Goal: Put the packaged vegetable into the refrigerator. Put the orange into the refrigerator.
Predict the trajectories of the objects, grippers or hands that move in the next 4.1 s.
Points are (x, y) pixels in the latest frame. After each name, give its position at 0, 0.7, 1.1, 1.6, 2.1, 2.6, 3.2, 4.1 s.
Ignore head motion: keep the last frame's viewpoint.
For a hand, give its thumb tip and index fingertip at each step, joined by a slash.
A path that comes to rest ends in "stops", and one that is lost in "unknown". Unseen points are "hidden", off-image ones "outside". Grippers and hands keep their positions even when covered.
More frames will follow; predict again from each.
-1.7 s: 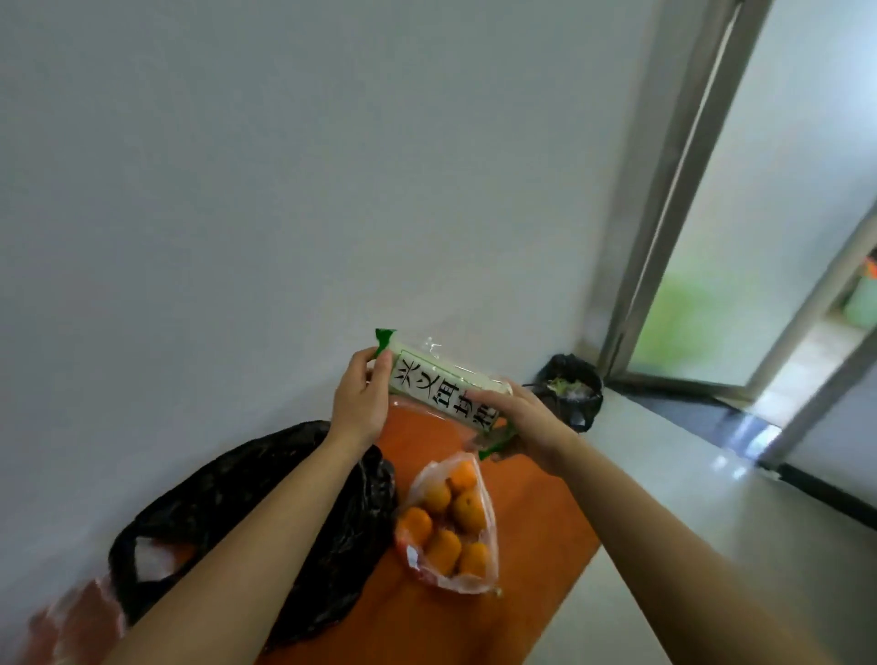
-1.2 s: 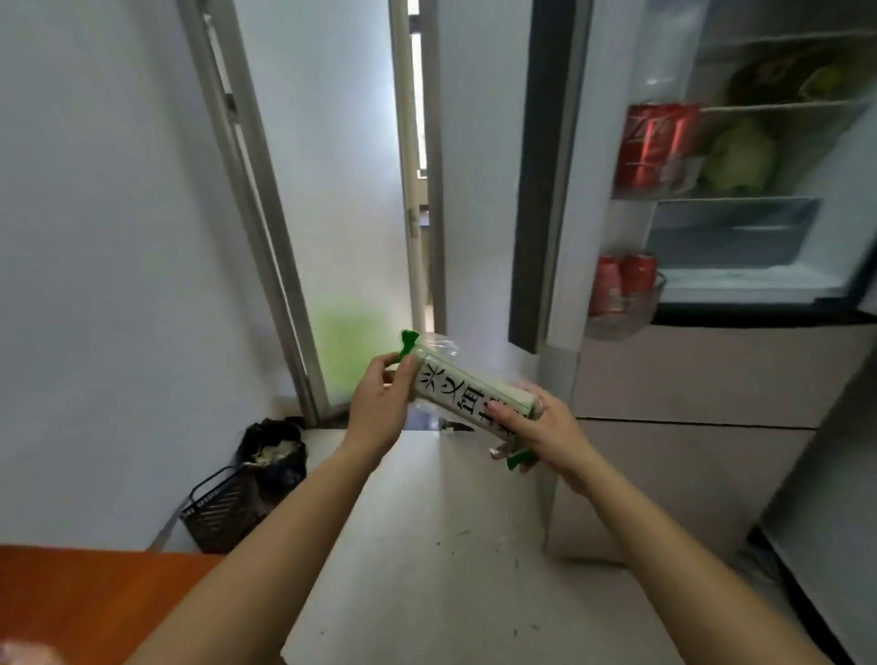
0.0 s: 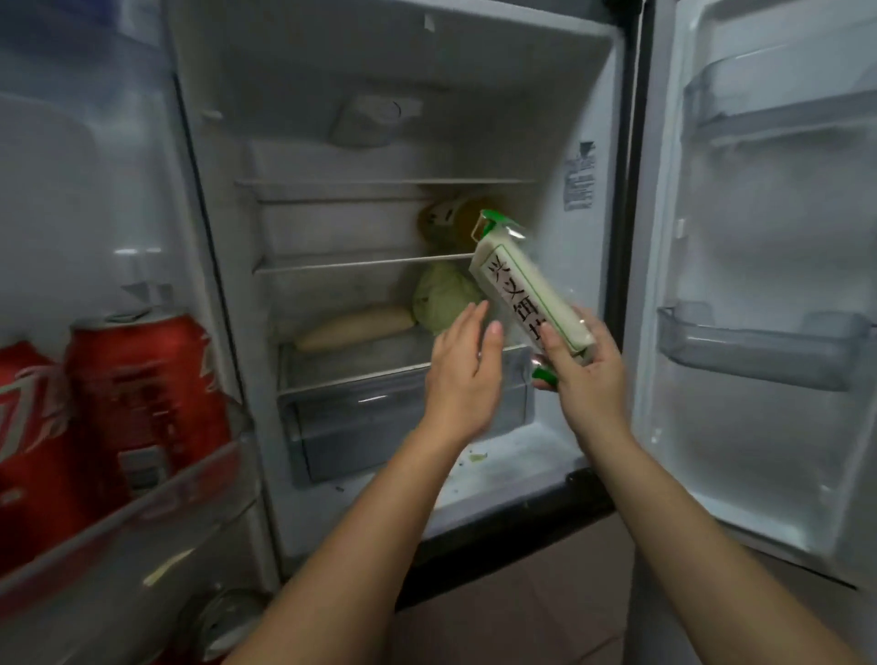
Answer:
white and green food packet: (528, 295) (465, 157) (440, 174) (462, 173) stops
left hand: (493, 323)/(485, 301) (417, 205)/(409, 170) (410, 211)/(407, 171) (414, 258)/(394, 232) (422, 435)/(395, 417) outside unknown
right hand: (545, 328)/(562, 301) (481, 168)/(476, 142) (458, 158)/(461, 165) (472, 257)/(483, 223) (503, 420)/(516, 377) (452, 588)/(457, 507) unknown

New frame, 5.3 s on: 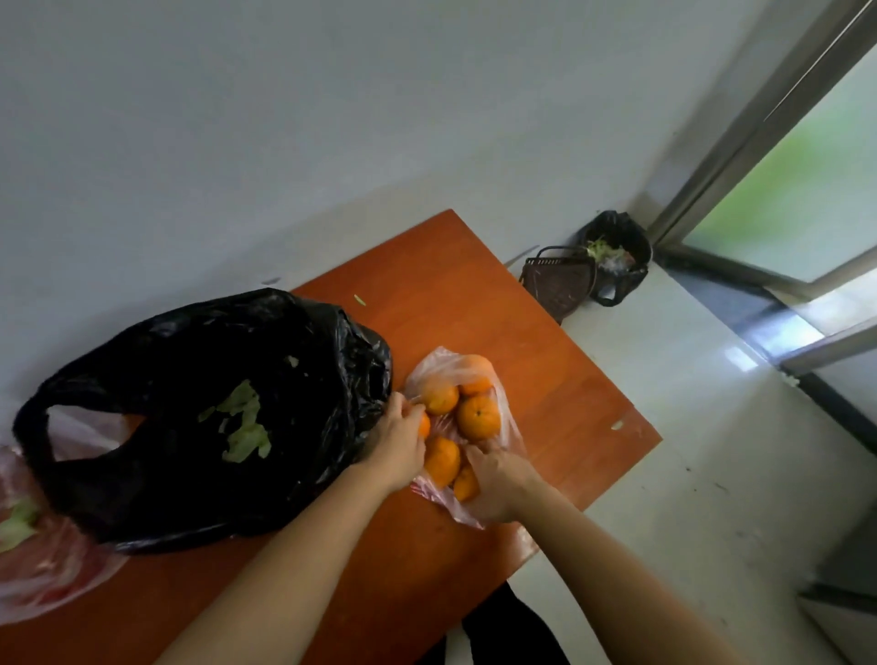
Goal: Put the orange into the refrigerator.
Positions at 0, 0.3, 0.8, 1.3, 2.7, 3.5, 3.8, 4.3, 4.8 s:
bright orange: (418, 426) (414, 423) (420, 323) outside hidden hidden hidden hidden hidden
small orange: (467, 484) (468, 471) (498, 371) outside hidden hidden hidden hidden hidden
left hand: (420, 435)/(422, 401) (420, 440)/(413, 392) (448, 351)/(423, 286) outside unknown
right hand: (446, 493)/(459, 447) (446, 489)/(454, 446) (489, 378)/(489, 339) outside unknown

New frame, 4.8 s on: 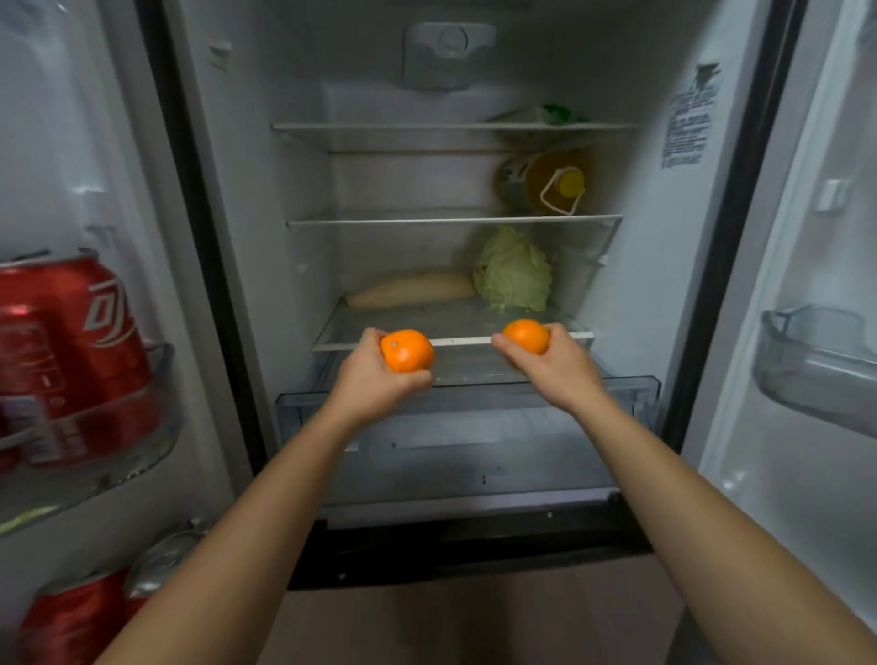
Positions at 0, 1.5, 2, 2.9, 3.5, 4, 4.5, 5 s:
bright orange: (407, 352) (433, 418) stops
small orange: (525, 339) (476, 410) stops
left hand: (437, 375)/(400, 342) (429, 319)/(428, 326) (371, 368)/(356, 351) unknown
right hand: (492, 336)/(526, 342) (492, 344)/(478, 337) (446, 354)/(451, 331) unknown

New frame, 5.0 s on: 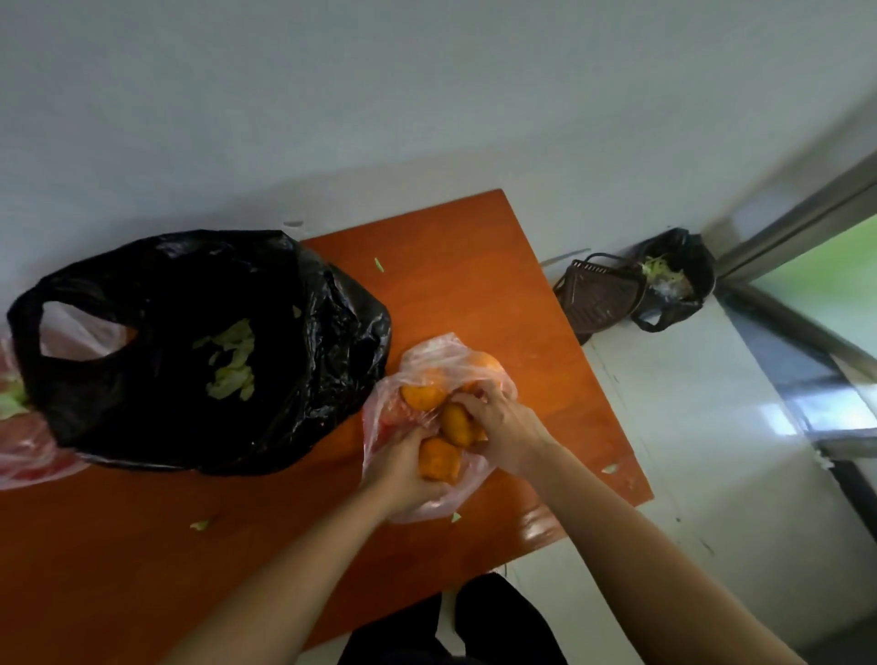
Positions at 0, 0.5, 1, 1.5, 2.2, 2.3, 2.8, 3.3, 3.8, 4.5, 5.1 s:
dark mottled orange: (438, 461) (419, 301) outside hidden hidden hidden hidden hidden hidden hidden hidden
yellowish orange: (460, 422) (566, 246) hidden hidden hidden hidden hidden hidden hidden hidden hidden
left hand: (452, 487)/(433, 433) (453, 337)/(403, 264) unknown
right hand: (473, 443)/(454, 394) (541, 287)/(573, 200) unknown

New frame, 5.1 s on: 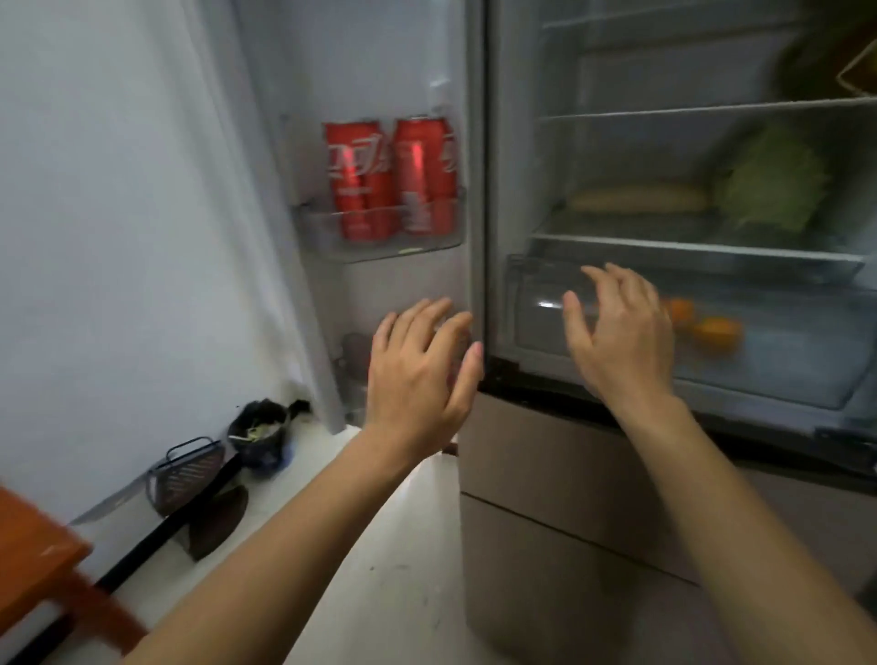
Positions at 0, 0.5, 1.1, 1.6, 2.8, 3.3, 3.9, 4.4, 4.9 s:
orange: hidden outside outside outside outside outside outside outside (166, 377)
orange: hidden hidden outside outside outside outside outside (123, 355) (390, 454)
left hand: (470, 345)/(461, 320) outside outside outside outside outside outside (4, 346)/(11, 309) (172, 425)/(192, 344)
right hand: (573, 295)/(589, 273) outside/(3, 467) outside outside outside outside outside (47, 359)/(91, 326) (260, 457)/(336, 434)

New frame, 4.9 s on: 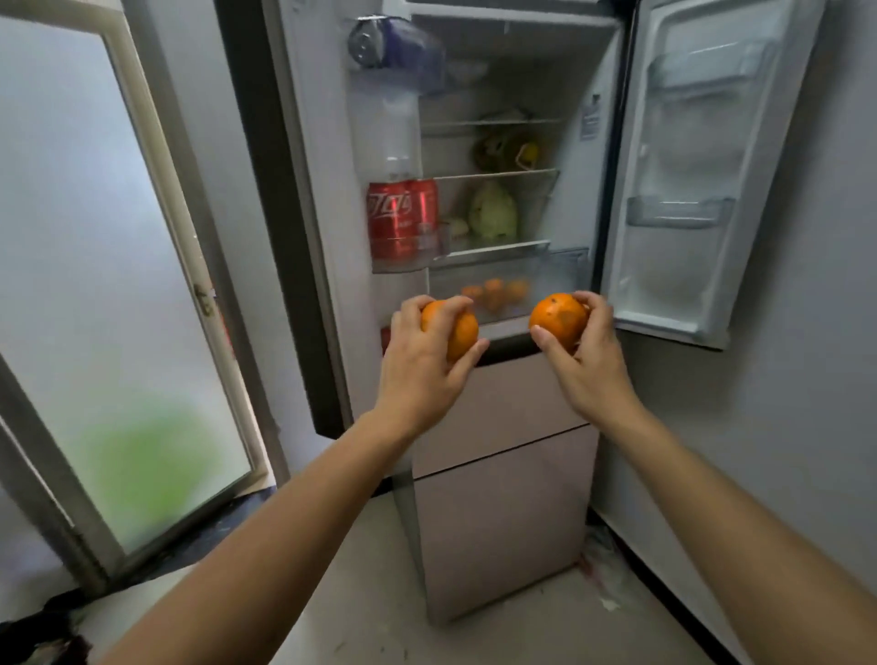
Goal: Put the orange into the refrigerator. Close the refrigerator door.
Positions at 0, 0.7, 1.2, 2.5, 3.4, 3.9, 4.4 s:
orange: (451, 329) (515, 218) (482, 239) hidden hidden hidden hidden
orange: (558, 321) (590, 229) (521, 227) (485, 271) stops
clear plastic crisper drawer: (507, 288) (507, 288) (507, 288) (513, 278) (488, 269) (491, 267) (483, 269)
left hand: (485, 343)/(466, 300) (538, 214)/(517, 198) (486, 231)/(478, 227) (490, 276)/(475, 262) (460, 283)/(454, 255) (467, 276)/(458, 252) (542, 294)/(530, 287)
right hand: (537, 332)/(572, 298) (579, 230)/(600, 200) (515, 227)/(525, 208) (520, 254)/(522, 242) (503, 266)/(507, 246) (510, 273)/(511, 245) (592, 299)/(591, 280)

